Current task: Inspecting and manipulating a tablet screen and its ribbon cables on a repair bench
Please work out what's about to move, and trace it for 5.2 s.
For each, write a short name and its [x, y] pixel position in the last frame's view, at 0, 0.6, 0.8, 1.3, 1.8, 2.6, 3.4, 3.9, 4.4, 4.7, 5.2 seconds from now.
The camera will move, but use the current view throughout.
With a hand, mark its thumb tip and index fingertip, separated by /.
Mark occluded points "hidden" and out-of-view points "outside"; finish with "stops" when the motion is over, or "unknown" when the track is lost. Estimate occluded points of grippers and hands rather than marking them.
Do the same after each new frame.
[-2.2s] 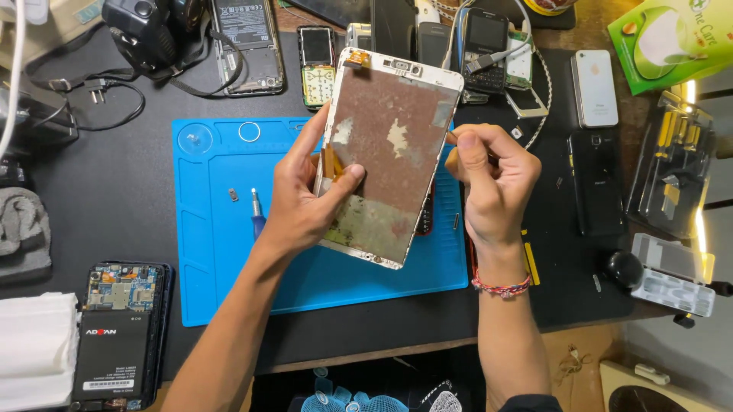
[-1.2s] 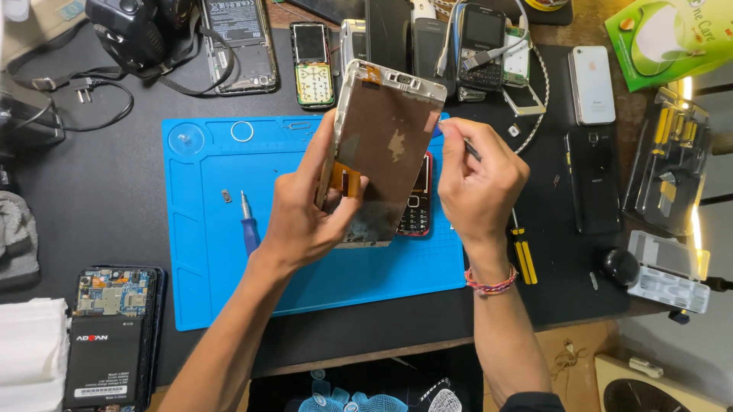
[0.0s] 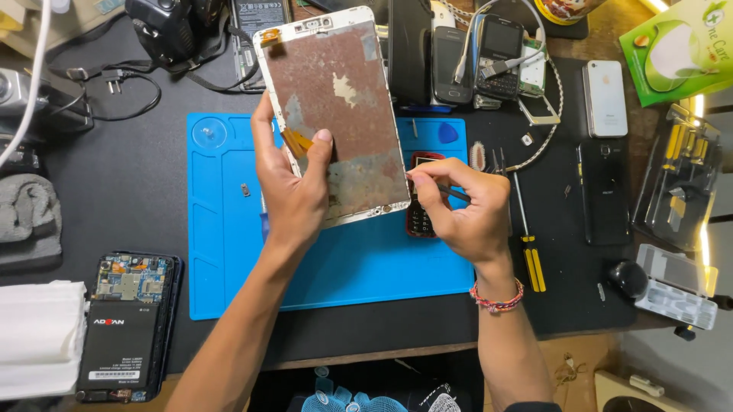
white-framed tablet screen with rusty back: [334, 117] [323, 120] [343, 121] [299, 116] [300, 116] [304, 117] [327, 119] [337, 130] [317, 121] stops
thin dark-handled pry tool: [451, 192] [428, 183] [464, 177] [436, 189] [433, 187] [427, 185] [421, 186] [436, 193] [443, 190] [436, 188] [430, 189]
left hand: [323, 131]/[271, 78] [319, 142]/[279, 97] [340, 146]/[292, 96] [292, 126]/[256, 97] [295, 126]/[258, 94] [303, 130]/[265, 96] [327, 150]/[302, 119] [327, 141]/[308, 99] [313, 132]/[286, 92] [315, 135]/[288, 95] [318, 141]/[292, 106]
right hand: [411, 174]/[409, 180] [408, 165]/[401, 174] [436, 154]/[426, 161] [404, 173]/[400, 177] [408, 172]/[401, 175] [404, 166]/[401, 175] [399, 168]/[396, 184] [402, 191]/[402, 203] [411, 181]/[407, 190] [407, 175]/[402, 182] [409, 175]/[403, 184]

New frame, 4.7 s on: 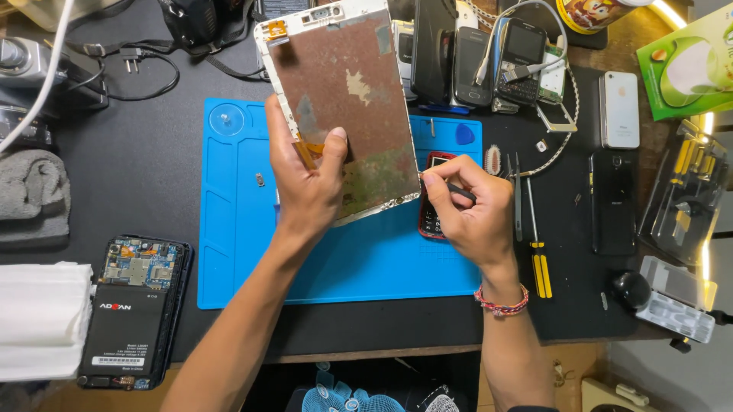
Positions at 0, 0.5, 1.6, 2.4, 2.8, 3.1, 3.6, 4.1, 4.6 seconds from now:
white-framed tablet screen with rusty back: [342, 114] [344, 115] [343, 116] [330, 115] [327, 114] [331, 116] [344, 117] [367, 119] [355, 123]
thin dark-handled pry tool: [457, 190] [451, 191] [467, 195] [451, 189] [453, 191] [449, 189] [440, 189] [443, 191] [470, 193]
left hand: [342, 130]/[318, 87] [344, 136]/[321, 99] [337, 130]/[313, 91] [330, 135]/[298, 95] [328, 132]/[298, 97] [335, 136]/[306, 104] [348, 150]/[323, 124] [355, 152]/[339, 126] [353, 141]/[332, 99]
right hand: [428, 176]/[422, 182] [430, 175]/[423, 184] [433, 183]/[430, 196] [427, 171]/[421, 177] [427, 172]/[419, 176] [424, 170]/[419, 179] [423, 171]/[418, 187] [414, 181]/[413, 193] [435, 179]/[433, 194]

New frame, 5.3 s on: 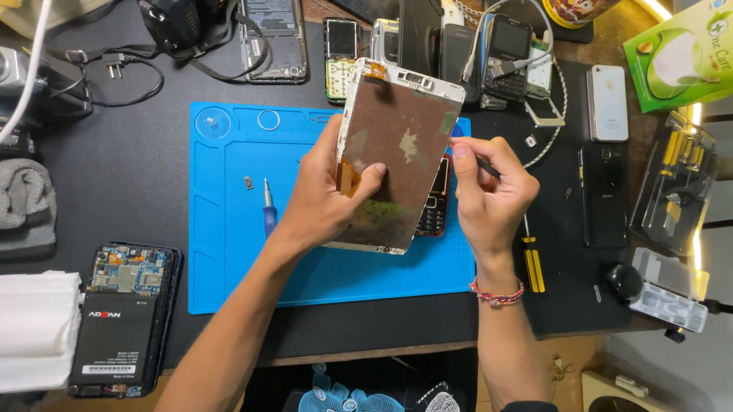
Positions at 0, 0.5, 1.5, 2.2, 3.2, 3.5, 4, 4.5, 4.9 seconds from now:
thin dark-handled pry tool: [483, 165] [481, 168] [475, 174] [468, 173] [471, 161] [462, 158] [459, 167] stops
left hand: [383, 165]/[377, 140] [379, 161]/[374, 131] [385, 162]/[379, 128] [379, 163]/[369, 130] [385, 169]/[372, 145] [385, 171]/[372, 148] [384, 178]/[369, 156] [386, 177]/[373, 163] [388, 179]/[375, 167]
right hand: [458, 142]/[452, 140] [451, 146]/[449, 142] [454, 154]/[451, 152] [448, 149]/[440, 145] [461, 150]/[452, 141] [451, 152]/[446, 144] [448, 149]/[439, 136] [443, 140]/[432, 130] [446, 142]/[434, 133]

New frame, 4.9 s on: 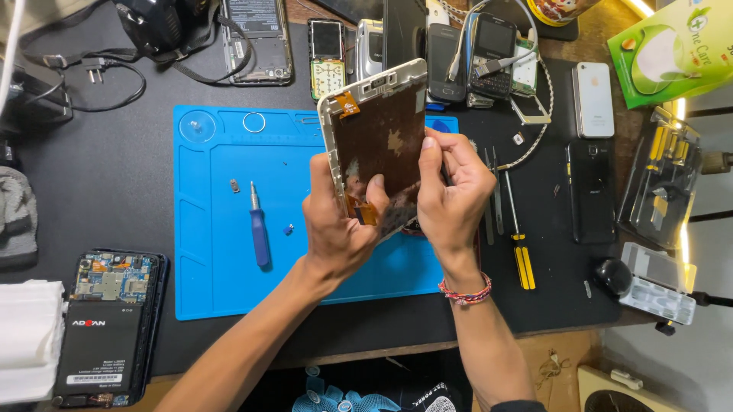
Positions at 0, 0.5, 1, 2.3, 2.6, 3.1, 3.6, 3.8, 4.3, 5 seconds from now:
white-framed tablet screen with rusty back: [378, 154] [384, 158] [376, 160] [304, 120] [285, 111] [281, 112] [283, 124] [315, 137] [280, 139] [334, 138]
thin dark-handled pry tool: [444, 167] [470, 170] hidden [400, 177] [398, 193] [402, 201] [396, 199] [399, 201] [383, 199] [405, 199]
left hand: [374, 178]/[359, 167] [371, 175]/[360, 154] [370, 160]/[363, 122] [327, 134]/[318, 116] [313, 126]/[315, 123] [321, 126]/[320, 125] [337, 140]/[331, 128] [361, 183]/[346, 160] [330, 139]/[330, 139] [356, 189]/[356, 165]
right hand: [430, 140]/[418, 131] [440, 156]/[431, 163] [470, 146]/[449, 145] [402, 169]/[393, 211] [390, 186]/[372, 204] [378, 187]/[365, 200] [376, 185]/[364, 203] [381, 187]/[378, 210] [381, 175]/[367, 195] [382, 189]/[402, 215]

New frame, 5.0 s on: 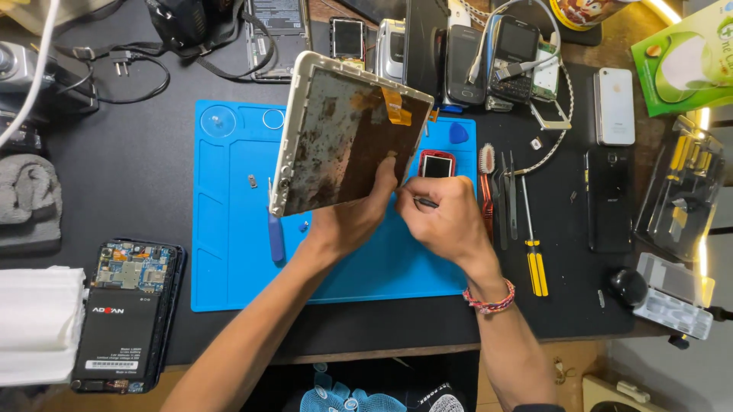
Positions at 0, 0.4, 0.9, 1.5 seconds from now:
white-framed tablet screen with rusty back: [353, 137] [300, 137] [310, 112] [268, 120]
thin dark-handled pry tool: [424, 201] [405, 201] [416, 203] [380, 227]
left hand: [373, 189]/[373, 165] [359, 147]/[355, 144] [362, 147]/[356, 144] [285, 149]/[314, 69]
right hand: [400, 191]/[419, 217] [401, 180]/[390, 209] [395, 181]/[389, 209] [353, 216]/[355, 246]

